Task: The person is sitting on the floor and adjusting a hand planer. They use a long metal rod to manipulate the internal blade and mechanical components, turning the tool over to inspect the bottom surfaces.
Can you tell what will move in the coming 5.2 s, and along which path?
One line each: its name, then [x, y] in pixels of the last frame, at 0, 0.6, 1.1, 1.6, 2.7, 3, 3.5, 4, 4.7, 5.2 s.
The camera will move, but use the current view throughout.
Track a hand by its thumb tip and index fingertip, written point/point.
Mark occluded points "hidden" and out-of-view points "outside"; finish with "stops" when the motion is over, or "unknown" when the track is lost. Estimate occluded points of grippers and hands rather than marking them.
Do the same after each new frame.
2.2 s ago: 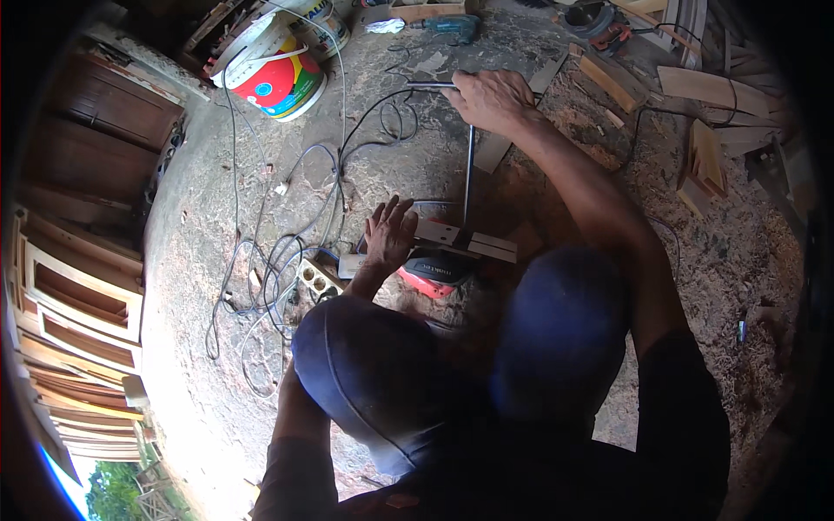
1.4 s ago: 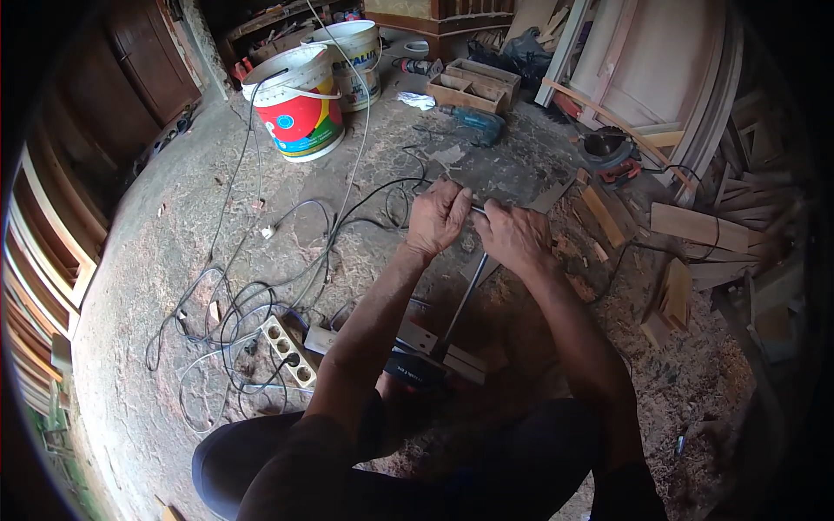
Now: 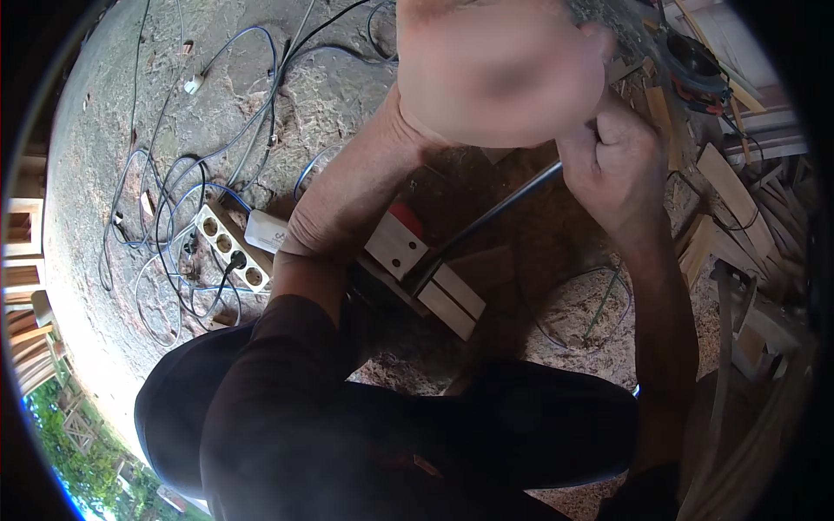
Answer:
metal T-handle socket wrench: [524, 190] [556, 205] [591, 253] [554, 212] [521, 198] [522, 194] [540, 206] [555, 214] [561, 200] [572, 232]
red and black electric hand planer: [407, 267] [399, 268] [415, 274] [417, 283] [416, 278] stops
left hand: [586, 34]/[542, 62] [381, 255]/[416, 190] [382, 277]/[399, 208] [478, 191]/[484, 139] [413, 204]/[405, 188] [478, 113]/[482, 105] [496, 151]/[486, 125] [553, 52]/[562, 71] [564, 56]/[544, 76] [601, 99]/[584, 104]
right hand: [551, 103]/[576, 115] [586, 140]/[587, 154] [661, 207]/[651, 182] [605, 121]/[617, 157] [580, 108]/[597, 124] [571, 105]/[590, 120] [585, 133]/[595, 156] [594, 144]/[602, 151] [579, 143]/[597, 166] [609, 170]/[617, 190]

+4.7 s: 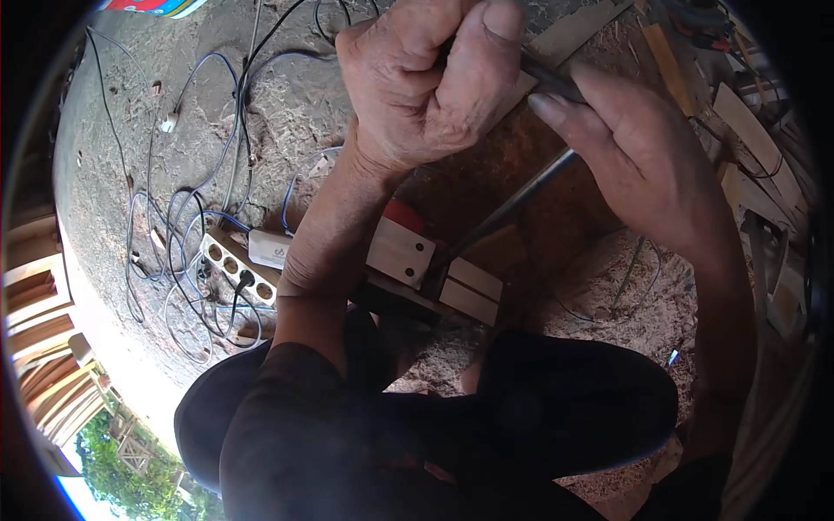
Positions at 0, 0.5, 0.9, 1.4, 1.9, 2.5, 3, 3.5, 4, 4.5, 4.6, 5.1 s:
metal T-handle socket wrench: [534, 185] [563, 215] [567, 233] [566, 221] [564, 223] [545, 210] [480, 267] [578, 261] [570, 260] [571, 251] [563, 242] [543, 226]
left hand: [489, 2]/[480, 33] [567, 44]/[550, 56] [596, 71]/[579, 72] [601, 79]/[575, 84] [593, 78]/[566, 83] [560, 68]/[538, 80] [655, 233]/[646, 209] [634, 89]/[621, 73] [608, 85]/[596, 88] [617, 101]/[601, 85] [597, 75]/[577, 78] [555, 45]/[520, 71]
right hand: [550, 107]/[582, 130] [598, 134]/[615, 154] [621, 173]/[614, 194] [603, 154]/[622, 190] [606, 159]/[629, 184] [593, 128]/[590, 123] [583, 161]/[575, 115] [646, 196]/[650, 211] [625, 186]/[634, 218] [624, 176]/[628, 213] [609, 162]/[624, 192] [574, 131]/[595, 149]

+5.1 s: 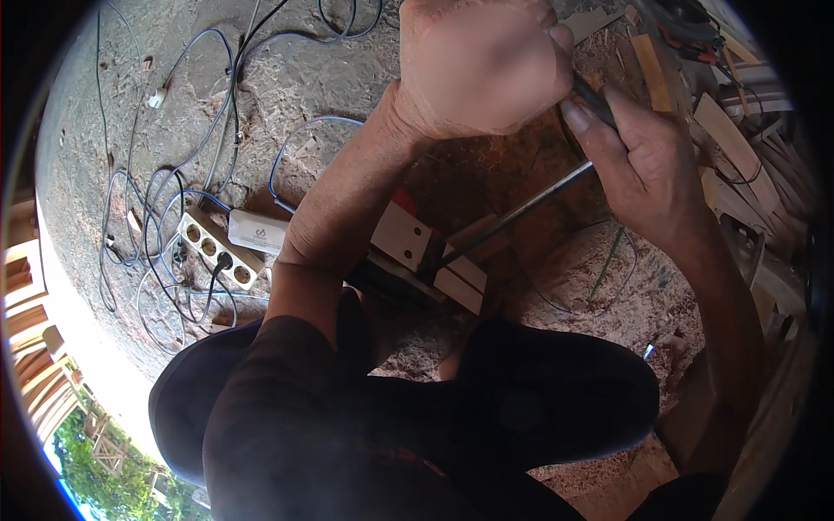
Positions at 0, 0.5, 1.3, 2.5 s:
metal T-handle socket wrench: [545, 195] [545, 199] [569, 105] hidden
red and black electric hand planer: [405, 253] [405, 253] [405, 253] [471, 284]
left hand: [570, 33]/[537, 51] outside [312, 174]/[266, 175] [377, 255]/[399, 181]
right hand: [574, 113]/[591, 133] [594, 154]/[586, 153] [636, 99]/[614, 104] [552, 173]/[524, 111]

